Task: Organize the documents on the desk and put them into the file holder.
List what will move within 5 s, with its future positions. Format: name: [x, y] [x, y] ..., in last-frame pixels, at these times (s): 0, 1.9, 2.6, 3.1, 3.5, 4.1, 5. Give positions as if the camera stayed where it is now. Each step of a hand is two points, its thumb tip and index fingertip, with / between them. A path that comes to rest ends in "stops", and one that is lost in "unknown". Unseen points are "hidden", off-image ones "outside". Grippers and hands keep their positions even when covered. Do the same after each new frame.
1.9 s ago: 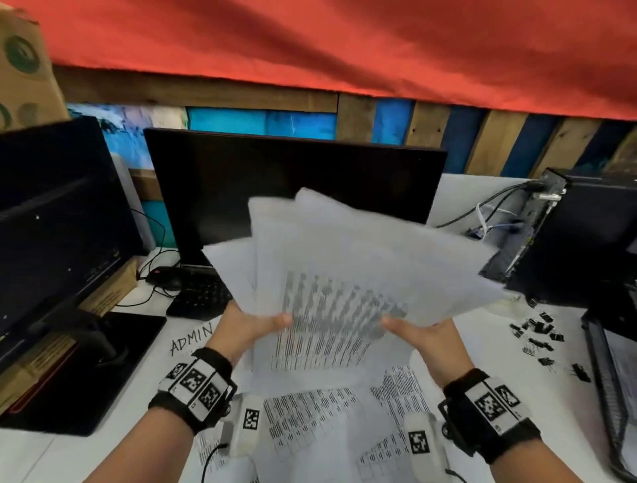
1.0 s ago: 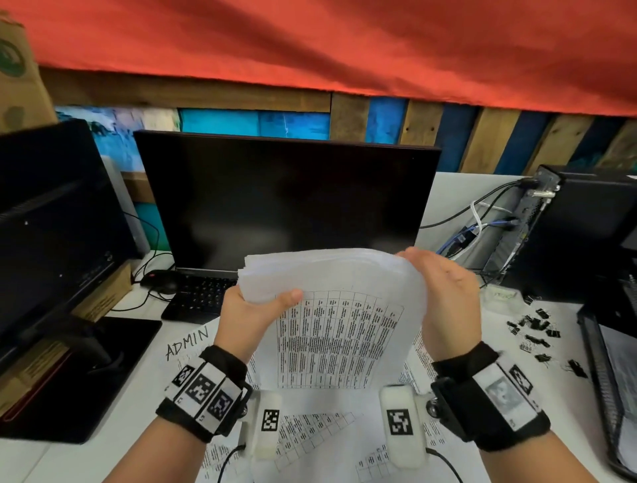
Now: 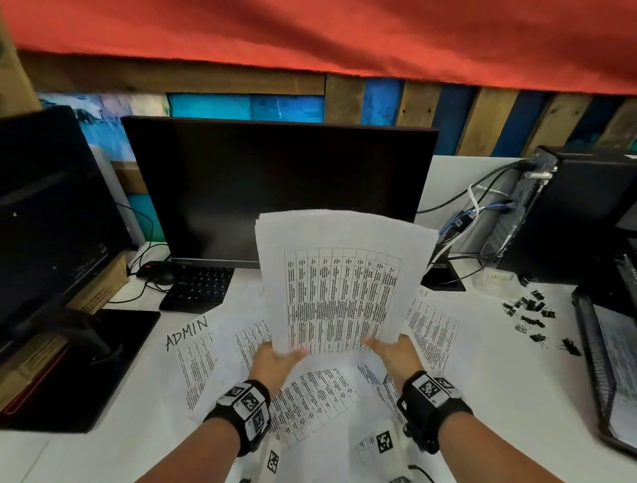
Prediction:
stack of printed sheets: [340, 284] hidden outside stops
stack of printed sheets: [328, 398] [328, 398] [328, 398] [372, 370] [354, 374] [406, 375] [452, 370]

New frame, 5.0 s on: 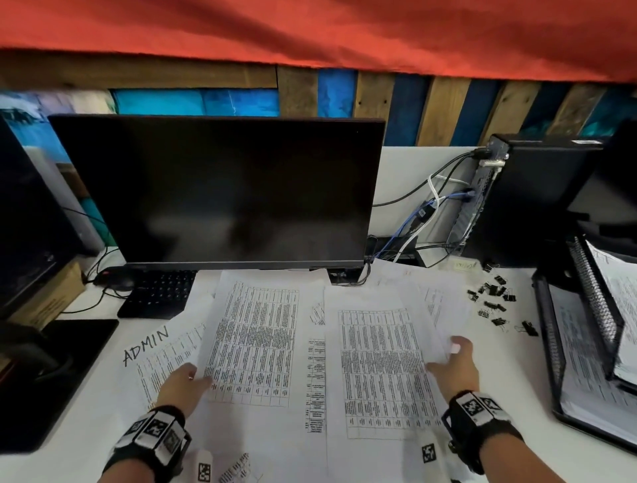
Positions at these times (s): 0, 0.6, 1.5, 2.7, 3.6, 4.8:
stack of printed sheets: [373, 364] [441, 315] [355, 375] [365, 285] [314, 299] [320, 277]
left hand: [207, 381]/[198, 387] [247, 386]/[242, 380] [300, 366]/[275, 363] [308, 317]/[297, 302] [285, 306]/[277, 295] [250, 294]/[260, 285]
right hand: [431, 367]/[447, 343] [498, 305]/[496, 310] [418, 374]/[415, 378] [416, 309]/[428, 264] [395, 301]/[406, 257] [430, 268]/[425, 273]

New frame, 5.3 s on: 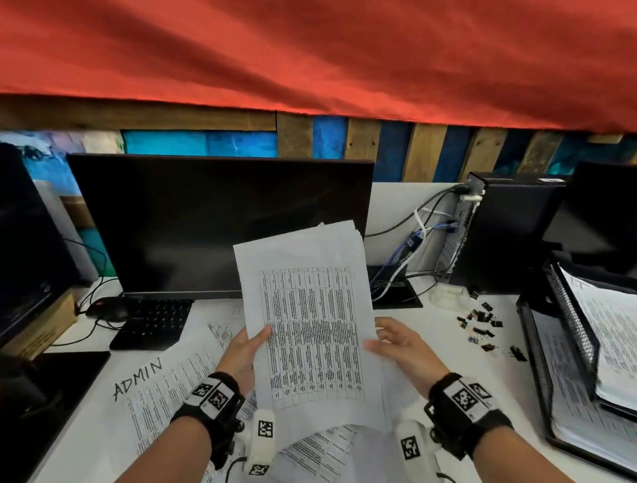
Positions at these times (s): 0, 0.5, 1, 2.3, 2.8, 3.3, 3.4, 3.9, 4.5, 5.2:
stack of printed sheets: [311, 329] [316, 302] [330, 317] [409, 316] [521, 388] hidden hidden hidden [563, 387] [563, 387]
stack of printed sheets with ADMIN page: [289, 448] [289, 448] [289, 448] [289, 448] [289, 448] [289, 448] [289, 448] [289, 448] [289, 448] [248, 422]
left hand: [273, 324]/[273, 317] [286, 330]/[271, 310] [304, 306]/[295, 286] [367, 348]/[365, 339] [478, 416]/[484, 426] unknown
right hand: [363, 345]/[364, 329] [369, 320]/[361, 308] [364, 327]/[366, 309] [453, 393]/[448, 372] [596, 479]/[578, 465] unknown

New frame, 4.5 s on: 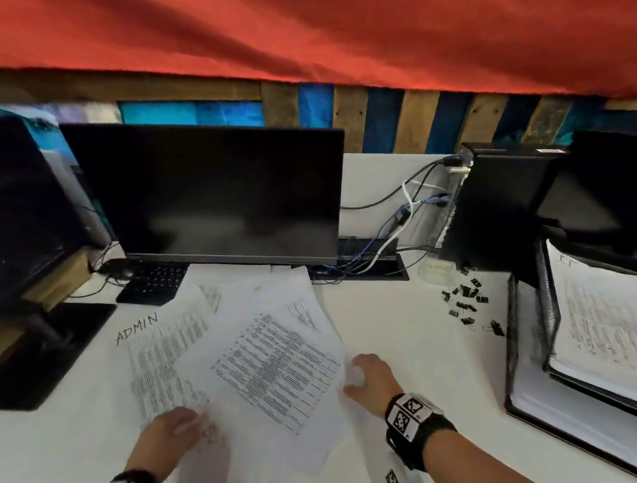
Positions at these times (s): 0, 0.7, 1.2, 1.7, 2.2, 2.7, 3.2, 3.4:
stack of printed sheets with ADMIN page: [249, 364] [269, 369] [261, 371] [269, 372] [264, 364] [254, 261] [254, 294] [256, 293]

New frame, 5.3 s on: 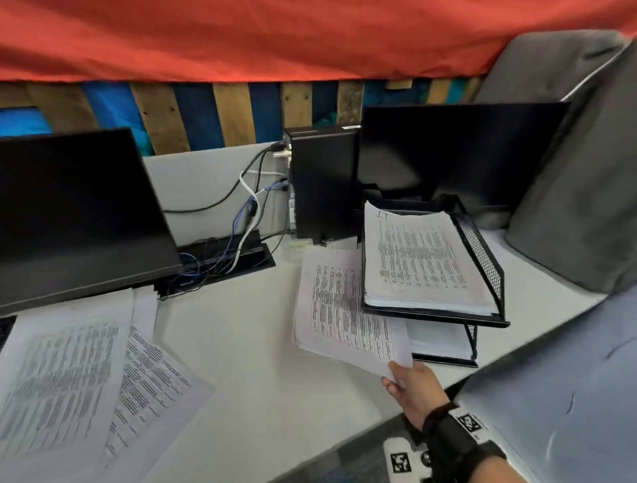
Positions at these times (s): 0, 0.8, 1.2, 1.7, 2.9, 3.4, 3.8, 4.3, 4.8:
stack of printed sheets marked IT: [85, 383] [85, 383] [85, 383] [85, 383] [75, 395] [77, 394] [49, 423] outside outside

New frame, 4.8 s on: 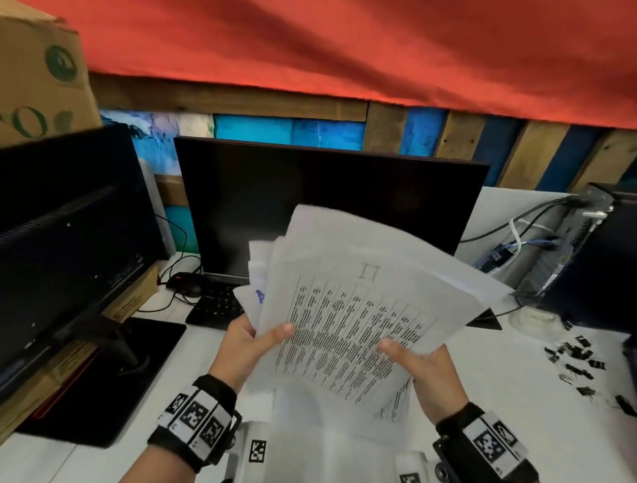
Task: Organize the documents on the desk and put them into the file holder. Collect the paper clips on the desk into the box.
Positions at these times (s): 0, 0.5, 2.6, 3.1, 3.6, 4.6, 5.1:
stack of printed sheets marked IT: [353, 319] [344, 297] hidden hidden hidden outside outside
left hand: [296, 332]/[290, 306] [283, 296]/[290, 282] unknown
right hand: [380, 348]/[390, 309] [386, 317]/[394, 284] unknown

